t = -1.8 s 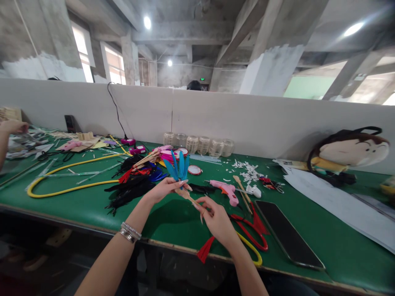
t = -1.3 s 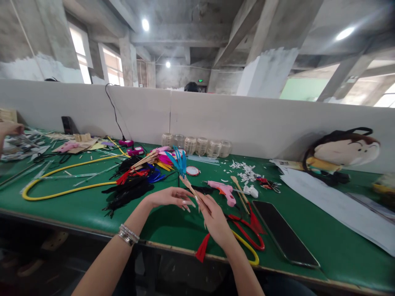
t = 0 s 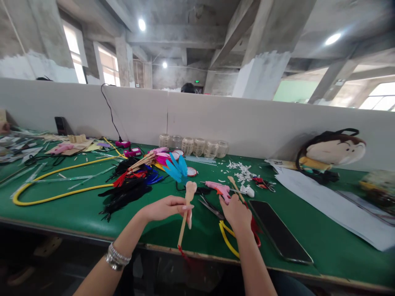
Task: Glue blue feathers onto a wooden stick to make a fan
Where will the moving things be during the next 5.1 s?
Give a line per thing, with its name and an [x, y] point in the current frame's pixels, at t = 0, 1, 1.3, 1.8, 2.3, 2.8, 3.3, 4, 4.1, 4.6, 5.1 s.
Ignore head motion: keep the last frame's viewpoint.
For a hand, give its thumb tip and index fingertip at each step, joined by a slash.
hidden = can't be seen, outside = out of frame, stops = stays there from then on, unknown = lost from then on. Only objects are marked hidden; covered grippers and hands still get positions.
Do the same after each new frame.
wooden fan stick with turquoise feathers and red tassel: [190, 191] [175, 199] stops
pink hot glue gun: [221, 190] [234, 180] [211, 187] [208, 187] [207, 188] [207, 187] [207, 188] [206, 189] [206, 189] [205, 194] [205, 194]
left hand: [191, 208]/[191, 220] [178, 215]/[173, 224] [178, 216]/[173, 223] [178, 215]/[173, 223] [177, 215]/[173, 223] [177, 215]/[173, 223] [177, 214]/[173, 222] [177, 214]/[172, 222] [177, 214]/[172, 222] [177, 214]/[175, 220] [176, 214]/[175, 220]
right hand: [221, 197]/[229, 200] [219, 190]/[224, 191] [209, 201]/[219, 192] [209, 200]/[215, 191] [210, 200]/[215, 192] [210, 200]/[215, 193] [211, 199]/[216, 193] [211, 200]/[214, 195] [212, 200]/[213, 195] [210, 202]/[213, 198] [209, 202]/[212, 198]

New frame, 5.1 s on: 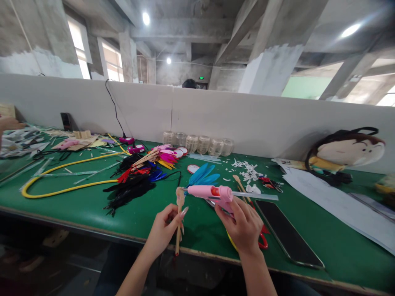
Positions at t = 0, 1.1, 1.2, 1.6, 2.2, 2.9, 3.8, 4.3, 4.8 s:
wooden fan stick with turquoise feathers and red tassel: [180, 195] [177, 192] [177, 192] [173, 192] [179, 195] [200, 182] [209, 178] stops
pink hot glue gun: [215, 193] [196, 212] [202, 209] [243, 181] [229, 192] stops
dark blue feather: hidden hidden hidden hidden hidden hidden [150, 154] [158, 164] [165, 184]
left hand: [183, 212]/[182, 219] [182, 208]/[180, 214] [182, 208]/[180, 213] [180, 205]/[179, 213] [183, 209]/[182, 217] [194, 195]/[199, 195] [148, 158]/[149, 163] [157, 170]/[155, 162] [156, 186]/[156, 184]
right hand: [219, 201]/[223, 198] [213, 209]/[211, 206] [215, 208]/[213, 206] [230, 189]/[237, 191] [223, 197]/[227, 194] [201, 216]/[199, 225] [206, 211]/[207, 221] stops

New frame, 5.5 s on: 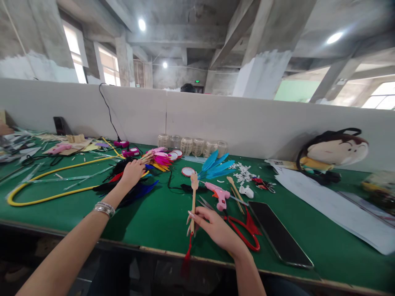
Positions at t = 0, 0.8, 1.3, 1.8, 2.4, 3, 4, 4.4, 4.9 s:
wooden fan stick with turquoise feathers and red tassel: [194, 181] [194, 182] [193, 182] [196, 178] [197, 171] [198, 169] [169, 184] stops
dark blue feather: hidden hidden hidden [156, 165] [179, 185] [174, 191] [156, 144] stops
left hand: [146, 170]/[146, 171] [152, 180]/[151, 179] [153, 184]/[151, 181] [158, 165]/[158, 165] [180, 184]/[178, 188] [182, 195]/[175, 208] [158, 153]/[153, 164] [159, 155]/[154, 165] [159, 156]/[153, 166]
right hand: [192, 212]/[191, 222] [191, 213]/[193, 223] [190, 213]/[191, 224] [191, 209]/[191, 218] [191, 203]/[192, 211] [185, 209]/[192, 212] [186, 214]/[184, 219] [186, 214]/[185, 220] [185, 214]/[191, 224]

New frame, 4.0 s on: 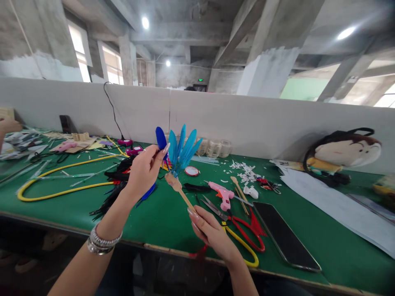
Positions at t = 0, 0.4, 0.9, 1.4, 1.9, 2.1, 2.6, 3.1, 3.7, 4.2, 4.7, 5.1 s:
dark blue feather: [162, 142] [162, 144] [161, 144] [161, 145] [158, 150] [157, 151] [157, 154] [159, 155] [156, 158] [156, 159] [159, 155] [162, 152]
left hand: [165, 151]/[159, 162] [165, 154]/[160, 164] [164, 155]/[159, 164] [164, 156]/[160, 164] [169, 162]/[170, 170] [172, 169]/[174, 174] [174, 171]/[175, 178] [175, 173]/[177, 180] [176, 178]/[179, 189] [175, 179]/[178, 189] [150, 162]/[169, 168] [162, 182]/[163, 180]
right hand: [192, 213]/[189, 219] [192, 214]/[190, 219] [191, 213]/[197, 224] [192, 214]/[196, 223] [193, 214]/[198, 224] [193, 214]/[199, 225] [192, 214]/[199, 225] [192, 214]/[201, 224] [190, 214]/[198, 225] [188, 213]/[197, 224] [191, 212]/[199, 223] [192, 210]/[199, 221]

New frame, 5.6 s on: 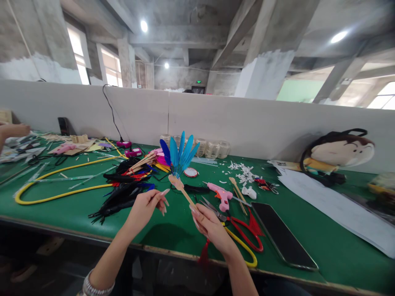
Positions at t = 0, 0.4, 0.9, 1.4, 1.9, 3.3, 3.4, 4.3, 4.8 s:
wooden fan stick with turquoise feathers and red tassel: [177, 183] [176, 183] [175, 184] [172, 185] [169, 186] [175, 193] [175, 193] [167, 191] [164, 191]
pink hot glue gun: [221, 194] [221, 194] [221, 194] [221, 194] [221, 194] [236, 184] [235, 188] [219, 193] [224, 196]
dark blue feather: [166, 152] [165, 153] [163, 154] [158, 155] [155, 159] [167, 167] [167, 166] [173, 163] [168, 164]
left hand: [166, 193]/[164, 204] [149, 184]/[148, 219] [139, 194]/[143, 225] [149, 200]/[152, 229] [183, 201]/[182, 201] [177, 212]/[182, 218] [176, 212]/[181, 218] [174, 209]/[171, 210] [172, 206]/[169, 209]
right hand: [192, 209]/[197, 220] [192, 209]/[196, 220] [191, 209]/[196, 220] [188, 210]/[193, 222] [181, 215]/[187, 226] [235, 197]/[233, 195] [232, 198]/[232, 197] [204, 198]/[213, 200] [216, 196]/[219, 200]

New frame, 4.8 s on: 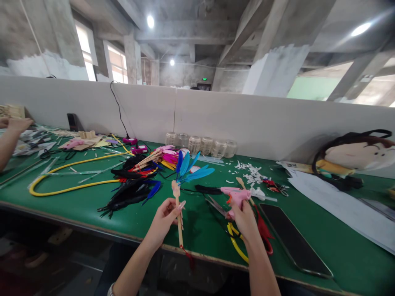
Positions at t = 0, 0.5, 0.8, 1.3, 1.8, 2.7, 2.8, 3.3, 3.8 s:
pink hot glue gun: [238, 197] [242, 195] [254, 186] [223, 197] [214, 196] stops
dark blue feather: [180, 162] [180, 160] [181, 162] [183, 163] [187, 162] stops
right hand: [229, 197]/[232, 201] [234, 195]/[235, 196] [254, 193]/[249, 198] [210, 208]/[218, 210] [207, 206]/[213, 208] [210, 208]/[213, 199] stops

